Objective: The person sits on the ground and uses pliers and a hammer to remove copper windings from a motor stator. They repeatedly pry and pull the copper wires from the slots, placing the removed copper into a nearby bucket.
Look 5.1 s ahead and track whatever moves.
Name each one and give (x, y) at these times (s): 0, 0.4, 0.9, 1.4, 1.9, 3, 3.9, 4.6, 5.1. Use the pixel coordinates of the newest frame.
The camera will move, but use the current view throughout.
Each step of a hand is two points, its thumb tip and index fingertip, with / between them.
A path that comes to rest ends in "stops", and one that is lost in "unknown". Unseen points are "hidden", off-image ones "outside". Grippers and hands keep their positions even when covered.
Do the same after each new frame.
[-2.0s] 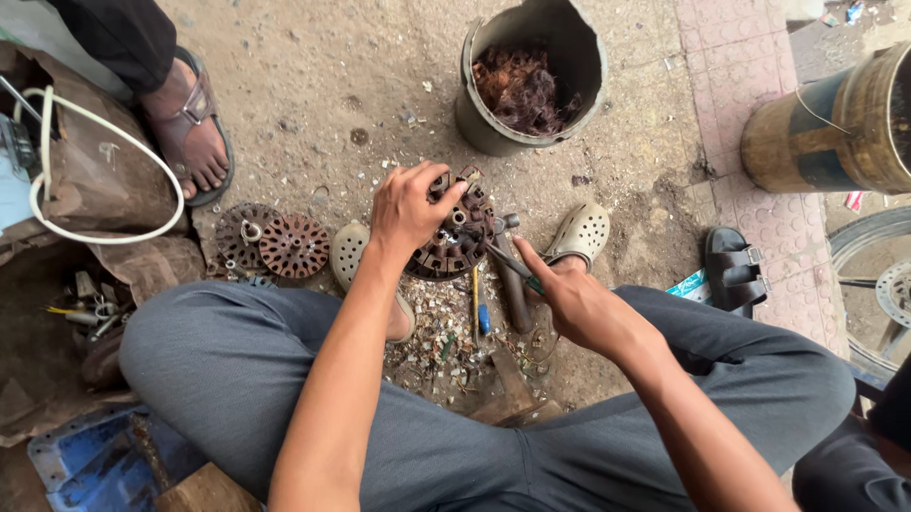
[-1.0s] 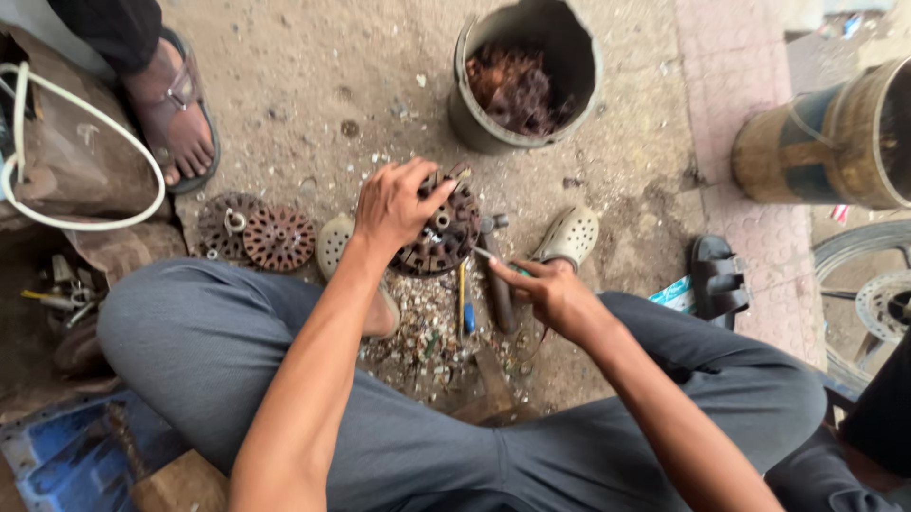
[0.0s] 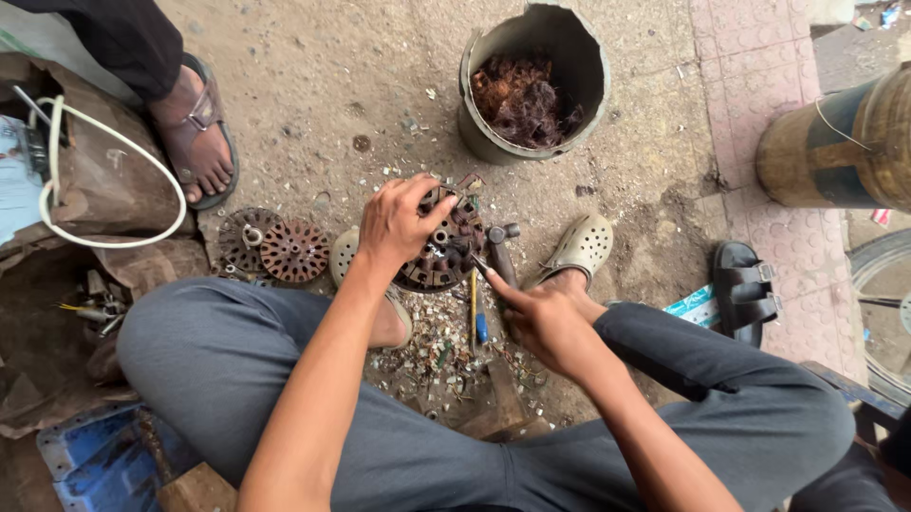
green-handled long-nose pliers: (504, 292) (515, 299) (501, 305) (494, 321) (510, 300) (515, 302) (520, 277) (517, 287) (512, 269)
left hand: (448, 200)/(433, 187) (451, 195)/(435, 184) (458, 204)/(439, 188) (461, 205)/(439, 191) (462, 209)/(440, 192) (467, 213)/(448, 192) (458, 202)/(437, 184) stops
right hand: (514, 316)/(492, 272) (518, 300)/(500, 279) (499, 322)/(502, 302) (491, 310)/(479, 324) (500, 320)/(519, 301) (521, 320)/(528, 318) (522, 280)/(537, 289) (519, 298)/(520, 288) (512, 282)/(536, 293)

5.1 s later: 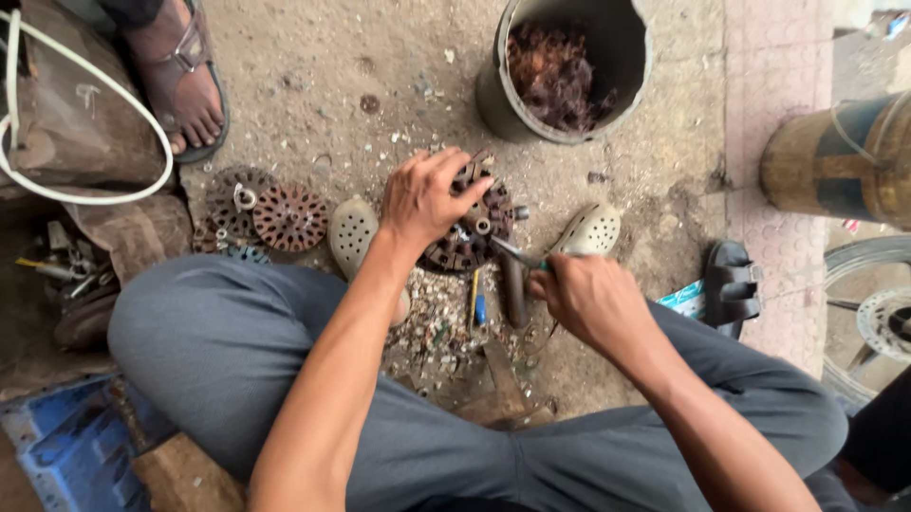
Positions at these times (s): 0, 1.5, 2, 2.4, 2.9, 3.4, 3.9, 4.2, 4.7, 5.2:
green-handled long-nose pliers: (539, 263) (557, 252) (553, 258) (555, 254) (517, 298) (544, 358) (663, 107) (661, 134) (627, 261) (494, 287)
round slotted motor stator with copper windings: (467, 223) (470, 224) (473, 225) (475, 227) (473, 226) (455, 216) (462, 210) (470, 211) (450, 187) (446, 185)
small tuft of dark copper wire: hidden hidden hidden hidden (516, 240) (527, 301) (677, 32) (626, 87) hidden hidden
left hand: (488, 183)/(465, 162) (492, 184)/(467, 166) (492, 186)/(467, 168) (494, 187)/(468, 165) (493, 187)/(471, 161) (485, 169)/(462, 137) (442, 180)/(439, 148) (444, 182)/(432, 157) (434, 133)/(429, 111) (438, 143)/(402, 114)
right hand: (539, 277)/(561, 290) (559, 267)/(569, 228) (545, 281)/(566, 237) (544, 280)/(567, 238) (542, 300)/(509, 325) (536, 379)/(531, 381) (666, 150)/(686, 85) (667, 160)/(674, 106) (629, 290)/(617, 267) (489, 319)/(486, 282)

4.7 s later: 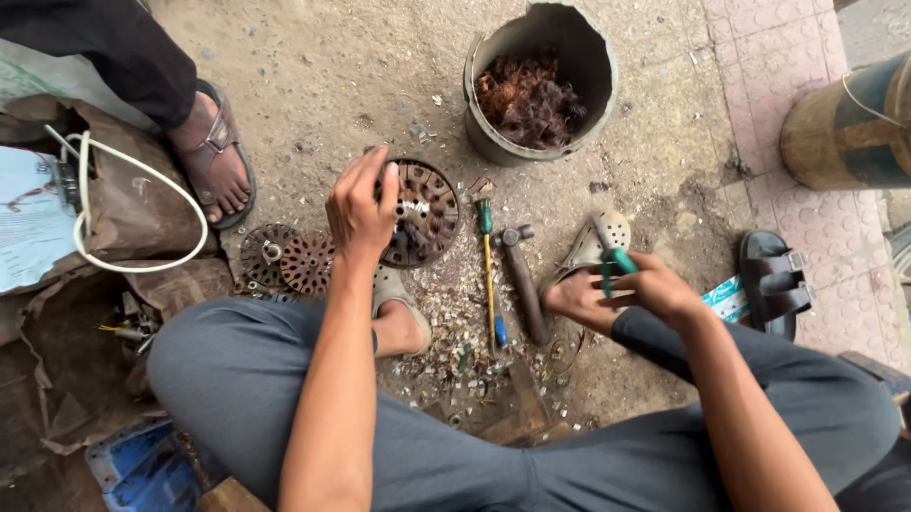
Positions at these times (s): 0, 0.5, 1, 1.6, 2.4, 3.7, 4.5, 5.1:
green-handled long-nose pliers: (612, 257) (470, 298) (468, 272) (461, 248) (482, 255) (478, 198) (465, 251) (425, 283)
left hand: (388, 167)/(384, 149) (397, 175)/(369, 156) (390, 172)/(373, 158) (367, 173)/(379, 160) (370, 174)/(380, 162) (371, 172)/(378, 162) (369, 174)/(379, 164) (374, 181)/(382, 171)
right hand: (618, 285)/(604, 265) (467, 329)/(464, 294) (478, 291)/(470, 244) (460, 272)/(474, 272) (501, 268)/(489, 256) (485, 197)/(441, 180) (461, 284)/(467, 230) (452, 287)/(410, 313)

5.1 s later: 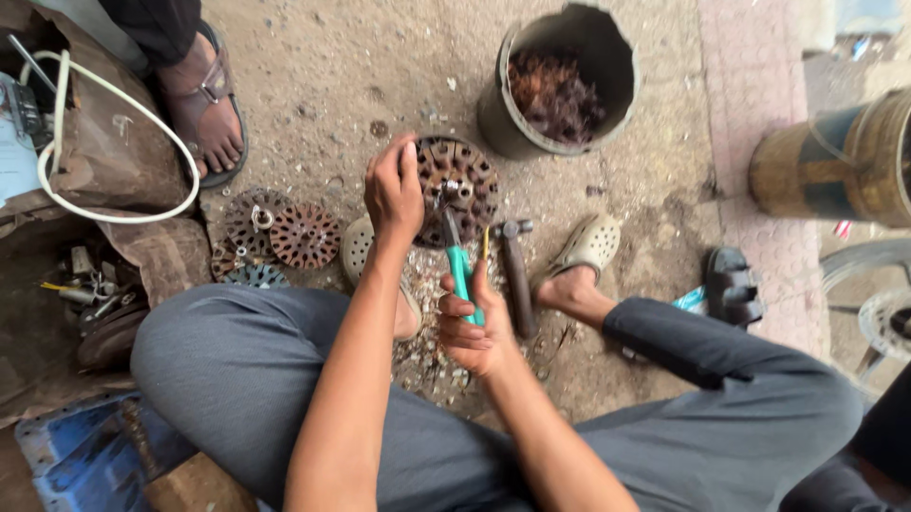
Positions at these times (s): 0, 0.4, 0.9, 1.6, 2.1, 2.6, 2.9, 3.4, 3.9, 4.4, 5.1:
green-handled long-nose pliers: (457, 259) (454, 251) (466, 258) (526, 316) (523, 315) (528, 314) (548, 302) (550, 310) (516, 312) (515, 309) (498, 289)
left hand: (406, 147)/(410, 137) (405, 142)/(409, 134) (402, 142)/(407, 135) (395, 144)/(393, 138) (437, 206)/(426, 193) (443, 282)/(427, 271) (522, 282)/(484, 276) (474, 300)/(438, 312) (449, 244)/(433, 227) (430, 272)/(422, 246) (397, 141)/(387, 130)
right hand: (482, 265)/(440, 288) (437, 295)/(450, 267) (464, 270)/(457, 280) (548, 351)/(540, 300) (541, 353)/(537, 297) (546, 347)/(542, 293) (564, 346)/(566, 282) (543, 334)/(558, 291) (519, 338)/(525, 292) (512, 333)/(512, 298) (497, 312)/(497, 282)

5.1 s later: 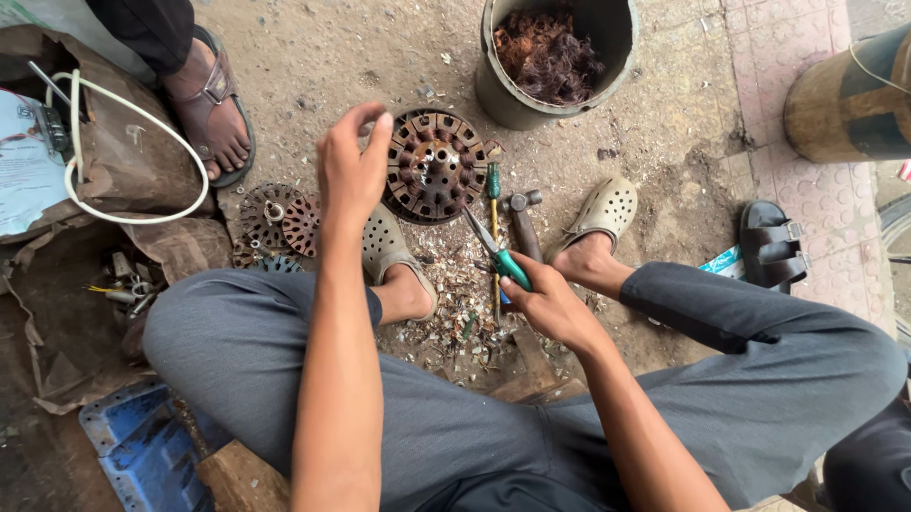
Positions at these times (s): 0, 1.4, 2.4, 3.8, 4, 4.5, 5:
green-handled long-nose pliers: (503, 259) (492, 258) (505, 256) (494, 249) stops
left hand: (385, 116)/(378, 107) (421, 118)/(409, 107) (424, 120)/(408, 110) (414, 119)/(415, 119) (409, 120)/(410, 117) (404, 113)/(417, 130) (408, 116)/(408, 114)
right hand: (500, 281)/(503, 252) (512, 298)/(507, 292) (496, 254)/(504, 282) (487, 248)/(491, 224) (483, 240)/(485, 216) (497, 251)/(502, 249) (477, 253)/(495, 219)

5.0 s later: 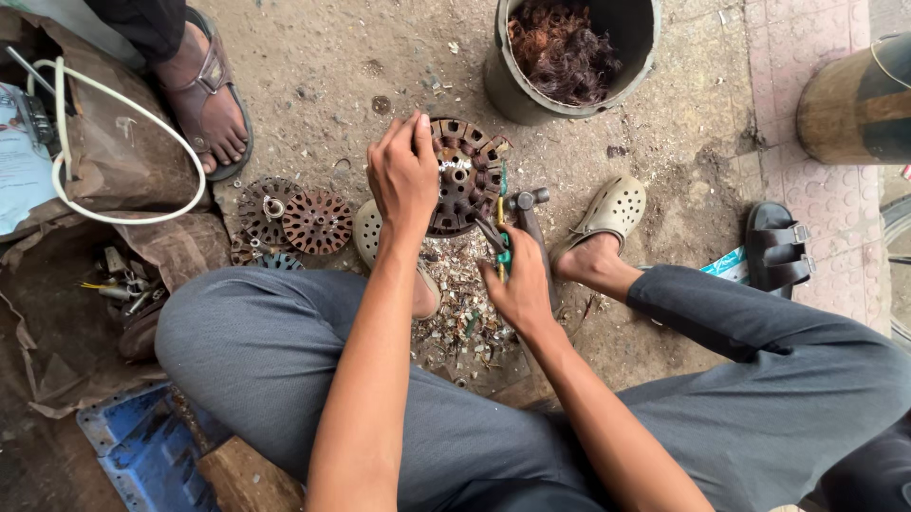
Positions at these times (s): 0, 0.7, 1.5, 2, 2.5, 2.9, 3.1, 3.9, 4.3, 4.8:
green-handled long-nose pliers: (501, 253) (528, 274) (518, 258) (508, 249) (486, 271) (513, 246) (509, 245) (490, 275) (504, 260) (551, 249)
right hand: (486, 261)/(504, 226) (525, 289)/(532, 257) (514, 272)/(521, 261) (504, 247)/(503, 228) (492, 270)/(467, 293) (504, 261)/(531, 225) (528, 246)/(527, 213) (484, 281)/(465, 280) (496, 278)/(498, 280) (551, 265)/(542, 262)

